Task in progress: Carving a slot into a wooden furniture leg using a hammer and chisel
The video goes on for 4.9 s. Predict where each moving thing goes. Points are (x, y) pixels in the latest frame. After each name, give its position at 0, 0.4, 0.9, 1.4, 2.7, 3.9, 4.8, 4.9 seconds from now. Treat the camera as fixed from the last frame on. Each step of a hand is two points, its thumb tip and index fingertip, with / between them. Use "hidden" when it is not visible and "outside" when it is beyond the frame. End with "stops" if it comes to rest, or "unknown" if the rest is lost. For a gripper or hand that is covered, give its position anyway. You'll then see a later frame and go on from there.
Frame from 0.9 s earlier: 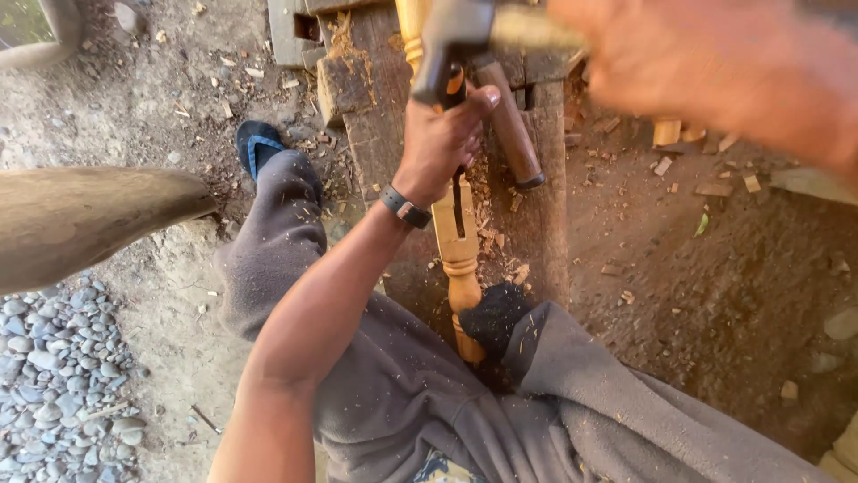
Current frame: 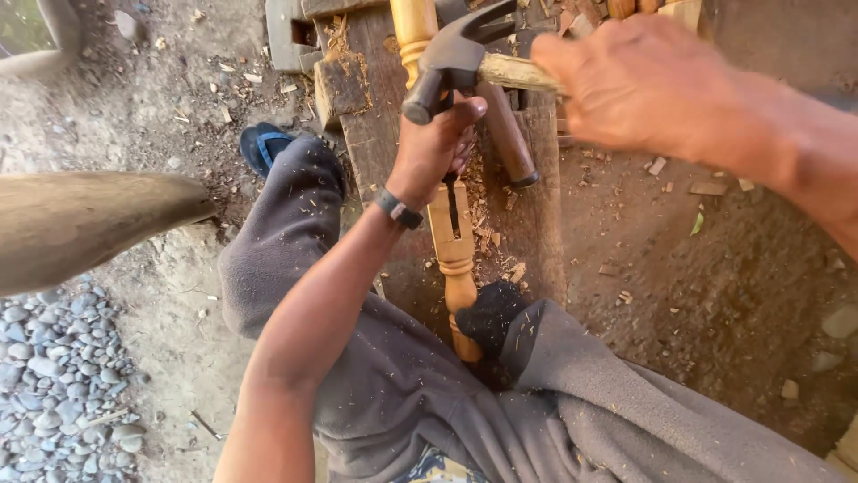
claw hammer: (507, 70) (564, 77) (590, 92) (585, 28) (580, 140) (628, 237) (601, 235) (608, 234)
chisel with orange and black handle: (448, 150) (432, 148) (432, 135) (450, 142) (437, 142) (490, 319) (442, 164) (450, 167)
left hand: (476, 109)/(466, 100) (454, 93)/(447, 103) (465, 79)/(456, 90) (495, 104)/(481, 104) (474, 104)/(467, 113) (541, 357)/(540, 368) (484, 146)/(475, 166) (487, 158)/(477, 178)
right hand: (587, 76)/(584, 85) (605, 119)/(612, 101) (634, 135)/(648, 115) (627, 77)/(632, 55) (607, 176)/(619, 180) (605, 265)/(623, 272) (588, 260)/(603, 264) (591, 260)/(605, 262)

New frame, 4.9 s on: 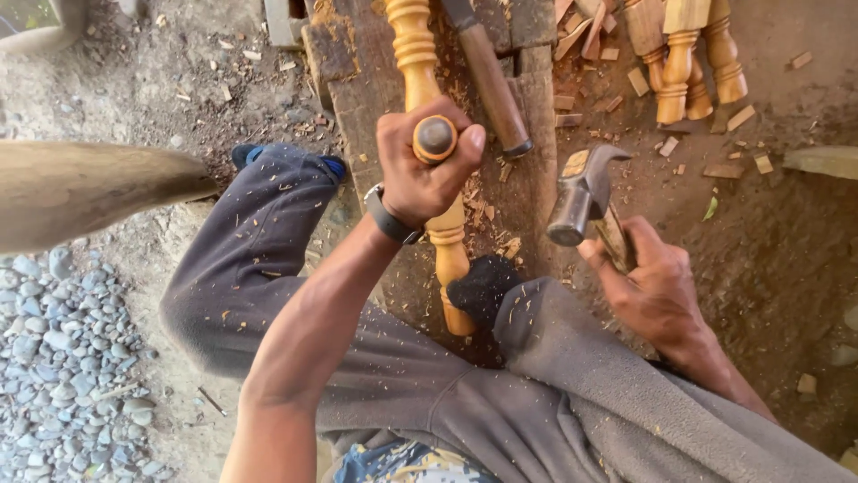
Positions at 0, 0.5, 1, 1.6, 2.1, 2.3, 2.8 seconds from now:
claw hammer: (605, 221) (598, 238) (603, 238) (616, 265) (563, 344) (562, 360) (560, 363)
chisel with orange and black handle: (434, 148) (467, 288) (466, 279) (467, 301) (468, 291) (467, 290) (461, 278)
left hand: (471, 137)/(463, 159) (509, 314)/(487, 311) (503, 326)/(483, 316) (509, 343)/(483, 339) (506, 329)/(483, 324) (503, 327)/(483, 317) (496, 317)/(481, 305)
right hand: (587, 249)/(602, 251) (584, 263)/(601, 257) (590, 271)/(602, 260) (606, 294)/(612, 273) (548, 354)/(574, 334) (544, 357)/(564, 344) (538, 373)/(550, 335)

